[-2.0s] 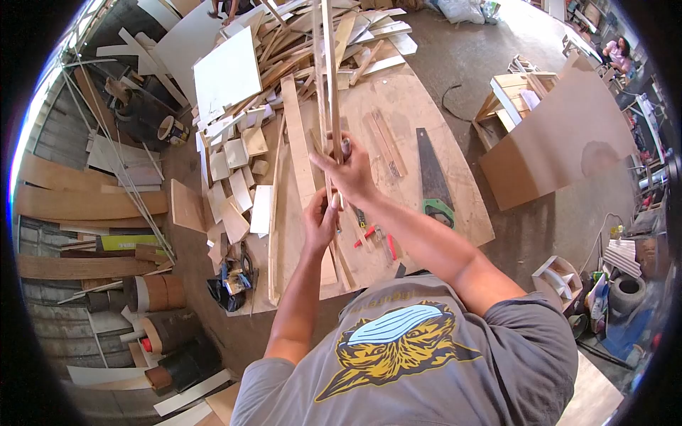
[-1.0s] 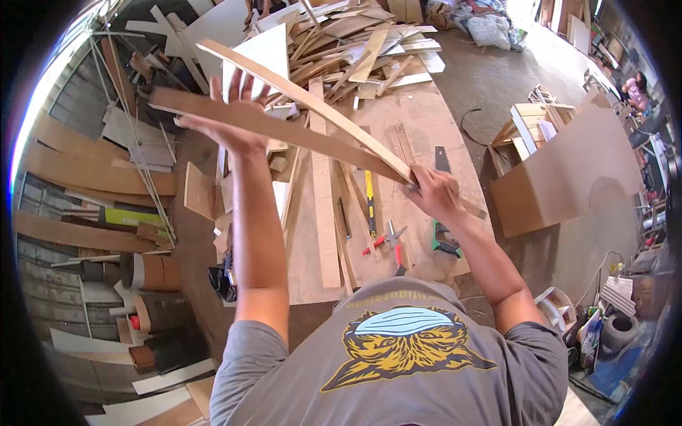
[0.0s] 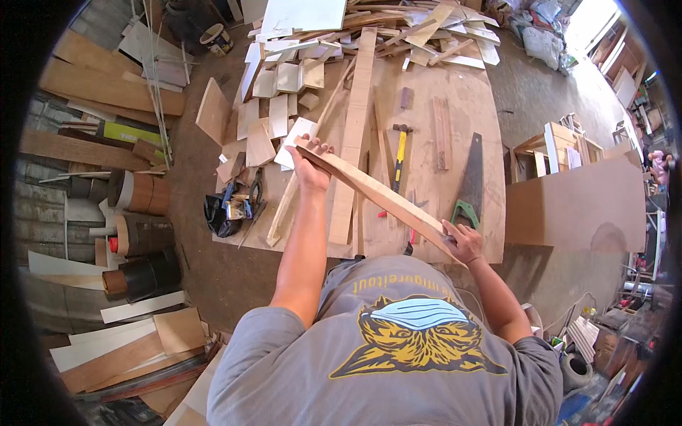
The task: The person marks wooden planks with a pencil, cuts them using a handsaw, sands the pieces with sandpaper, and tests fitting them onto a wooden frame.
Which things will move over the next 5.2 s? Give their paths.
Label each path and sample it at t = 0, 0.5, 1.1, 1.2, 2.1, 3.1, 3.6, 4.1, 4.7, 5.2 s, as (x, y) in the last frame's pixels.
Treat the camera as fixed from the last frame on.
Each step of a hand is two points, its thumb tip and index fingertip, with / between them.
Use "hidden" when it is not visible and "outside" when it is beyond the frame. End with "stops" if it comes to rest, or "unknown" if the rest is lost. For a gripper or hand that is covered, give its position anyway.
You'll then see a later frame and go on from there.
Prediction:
long wooden strip with grey end: (384, 200) (388, 209) (388, 213) (390, 214) (390, 200) (397, 191) (396, 192) (391, 198) (377, 204) (354, 164)
short narrow wooden strip: (373, 189) (368, 195) (369, 196) (371, 196) (369, 184) hidden hidden hidden hidden (339, 150)
short pale wooden strip: (373, 189) (370, 195) (370, 196) (373, 195) (372, 184) hidden hidden hidden hidden (342, 149)
small dark utility knife: (450, 240) (437, 247) (433, 251) (433, 253) (446, 240) (449, 206) (456, 201) (447, 205) (440, 215) (423, 210)
left hand: (285, 146)/(307, 136) (285, 147)/(312, 151) (292, 145)/(312, 157) (296, 143)/(313, 156) (284, 135)/(304, 148) (227, 165)/(245, 168) (224, 174)/(240, 176) (223, 185)/(240, 187) (234, 201)/(264, 180) (363, 169)/(371, 167)
right hand: (446, 239)/(446, 222) (434, 248)/(437, 233) (431, 252)/(436, 237) (431, 253)/(436, 237) (442, 241)/(448, 222) (446, 209)/(451, 191) (450, 208)/(454, 191) (443, 211)/(444, 197) (433, 220)/(435, 208) (412, 210)/(418, 204)

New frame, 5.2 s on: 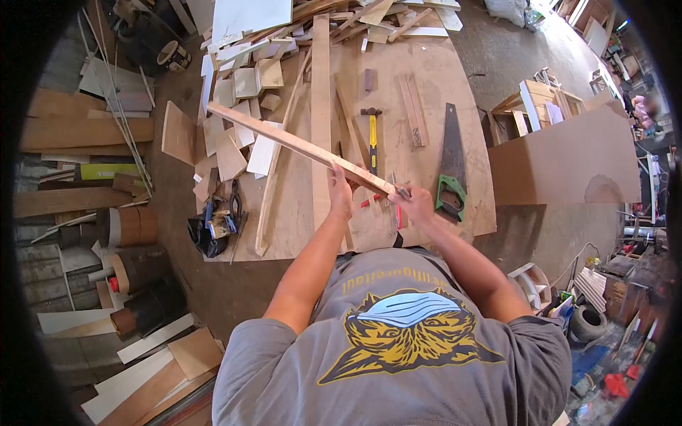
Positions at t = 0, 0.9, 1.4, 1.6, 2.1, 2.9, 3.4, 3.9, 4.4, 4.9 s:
long wooden strip with grey end: (325, 160) (273, 155) (283, 150) (282, 172) stops
short narrow wooden strip: (309, 147) (348, 136) (347, 130) (354, 141) (365, 124) (327, 131) (324, 146) stops
short pale wooden strip: (309, 147) (346, 135) (349, 130) (356, 124) (369, 120) (370, 128) (382, 123) (399, 153) (455, 241) (497, 232)
small dark utility knife: (404, 194) (381, 209) (376, 207) (385, 212) (399, 205) (400, 207) (421, 215) (433, 232) (462, 234) (508, 205)
left hand: (334, 164)/(343, 160) (276, 131)/(276, 140) (283, 135)/(275, 133) (341, 155)/(343, 160) (374, 147)/(382, 151) (354, 147)/(336, 142) (392, 148)/(399, 162) (400, 182)/(409, 191) (445, 266)/(449, 280) (486, 264)/(490, 278)
right hand: (393, 196)/(398, 188) (374, 211)/(384, 209) (367, 206)/(373, 206) (374, 211)/(371, 214) (388, 204)/(388, 213) (390, 210)/(384, 209) (410, 225)/(415, 225) (429, 238)/(427, 233) (461, 246)/(456, 233) (502, 220)/(496, 215)

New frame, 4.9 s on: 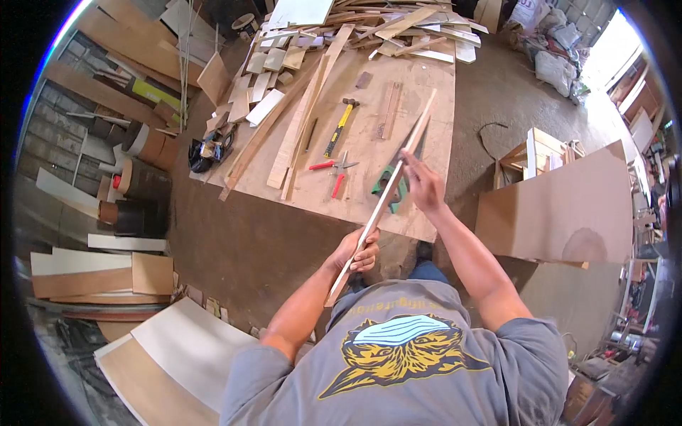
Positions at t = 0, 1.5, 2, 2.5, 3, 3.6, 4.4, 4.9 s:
short pale wooden strip: (388, 194) (340, 159) (360, 156) (386, 152) (404, 151) (421, 136) (399, 126) (389, 131)
thin wooden strip: (295, 165) (304, 145) (335, 160) (371, 141) (403, 136) (421, 129) (392, 124) (389, 126)
small dark utility knife: (407, 170) (344, 149) (365, 147) (393, 141) (416, 137) (430, 131) (410, 148) (413, 155)
left hand: (370, 226)/(367, 241) (298, 195)/(294, 195) (318, 219)/(316, 221) (349, 224)/(351, 219) (368, 234)/(366, 219) (383, 238)/(381, 224) (411, 116)/(405, 113) (389, 107)/(395, 115)
right hand: (400, 188)/(387, 173) (338, 154)/(342, 162) (357, 151)/(358, 156) (384, 145)/(385, 152) (411, 138)/(400, 142) (423, 132)/(411, 134) (403, 154)/(399, 157) (410, 173)/(418, 145)

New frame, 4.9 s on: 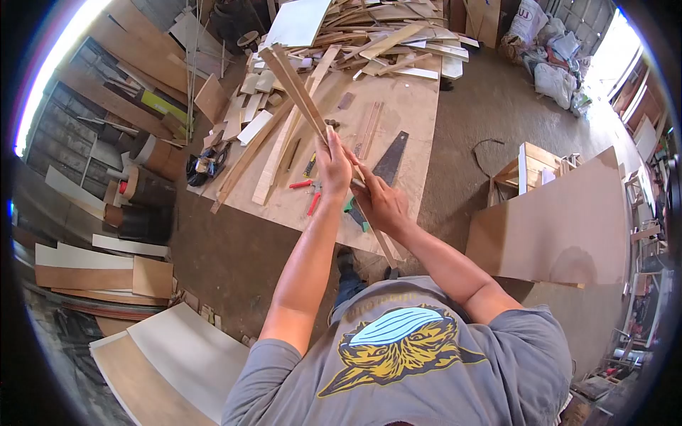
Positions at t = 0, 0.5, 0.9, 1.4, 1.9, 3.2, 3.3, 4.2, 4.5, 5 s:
short pale wooden strip: (332, 154) (327, 151) (330, 147) (332, 152) (321, 151) (324, 132) (325, 131) (324, 127) (315, 131) (320, 140)
thin wooden strip: (335, 149) (327, 147) (330, 145) (331, 150) (321, 148) (325, 129) (325, 128) (324, 127) (315, 131) (320, 140)
small dark utility knife: (358, 176) (355, 186) (360, 186) (357, 189) (356, 188) (357, 173) (357, 172) (351, 171) (393, 161) (430, 162)
left hand: (329, 132)/(340, 139) (326, 127)/(330, 130) (310, 133)/(333, 135) (309, 136)/(334, 140) (293, 137)/(323, 135) (303, 116)/(326, 119) (303, 115)/(327, 119) (302, 109)/(327, 118) (269, 110)/(296, 113) (253, 130)/(273, 125)
right hand: (355, 193)/(363, 167) (358, 193)/(359, 170) (363, 193)/(364, 168) (364, 194)/(363, 172) (363, 194)/(363, 177) (361, 177)/(364, 164) (361, 177)/(364, 165) (357, 176)/(360, 164) (391, 163)/(394, 163) (422, 164)/(414, 162)

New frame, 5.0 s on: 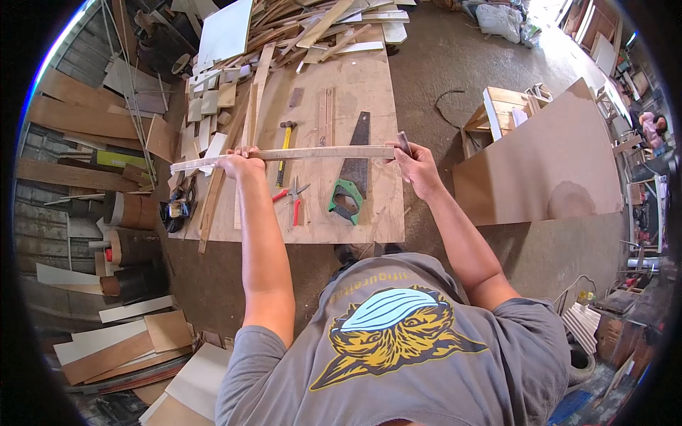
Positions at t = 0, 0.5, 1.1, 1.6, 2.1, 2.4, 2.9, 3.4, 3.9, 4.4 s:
short pale wooden strip: (282, 154) (283, 165) (316, 175) (327, 159) (326, 152) (332, 143) (336, 134) (339, 129) (340, 117) (337, 109)
thin wooden strip: (282, 154) (283, 165) (316, 175) (324, 159) (322, 152) (329, 142) (334, 134) (337, 129) (337, 117) (332, 115)
small dark utility knife: (404, 144) (397, 185) (349, 206) (319, 176) (314, 162) (323, 157) (333, 148) (336, 141) (341, 132) (317, 138)
left hand: (210, 165)/(229, 152) (238, 164)/(265, 156) (282, 148)/(303, 153) (289, 204)/(284, 188) (294, 183)/(293, 176) (313, 179)/(315, 179) (325, 173)/(323, 169) (330, 171)/(327, 172) (331, 156)/(323, 150) (301, 163)/(292, 153)
right hand: (396, 148)/(388, 147) (392, 191)/(394, 189) (345, 215)/(350, 217) (317, 177)/(317, 184) (314, 163)/(312, 171) (321, 159)/(322, 168) (330, 151)/(332, 160) (333, 145)/(335, 152) (338, 134)/(342, 138) (318, 141)/(322, 139)

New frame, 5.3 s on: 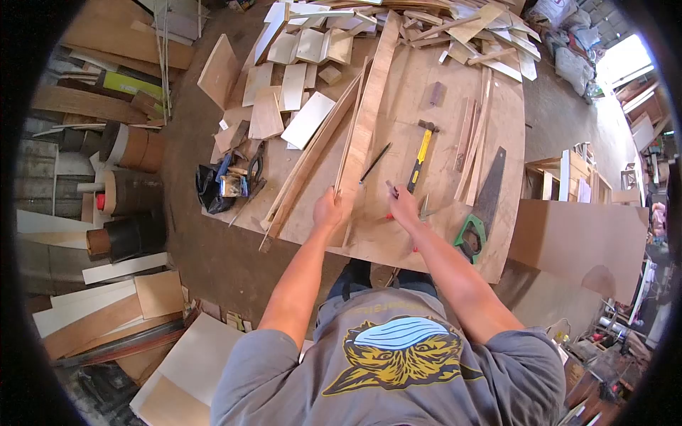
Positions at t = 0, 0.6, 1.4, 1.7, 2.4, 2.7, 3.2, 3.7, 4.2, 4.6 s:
long wooden strip with grey end: (309, 162) (309, 162) (317, 150) (319, 146) (328, 124) (335, 116) (332, 109) (373, 143) (463, 176) (522, 175)
short narrow wooden strip: (352, 128) (331, 136) stops
wide long plywood plank: (365, 119) (362, 133) (363, 134) (364, 134) (407, 139) (406, 138) (401, 138) (402, 142) (403, 136) (403, 136)
left hand: (341, 193)/(335, 190) (322, 203)/(314, 193) (303, 188)/(294, 176) (303, 188)/(297, 178) (301, 186)/(295, 182) (296, 183)/(292, 183) (303, 170)/(289, 173) (332, 195)/(343, 213) (393, 226)/(388, 238) (439, 227)/(431, 243)
right hand: (390, 193)/(394, 193) (346, 182)/(359, 166) (351, 186)/(363, 176) (358, 181)/(361, 179) (404, 187)/(405, 186) (402, 187)/(404, 188) (400, 187)/(402, 186) (403, 181)/(411, 176) (456, 173)/(451, 175) (521, 170)/(512, 176)

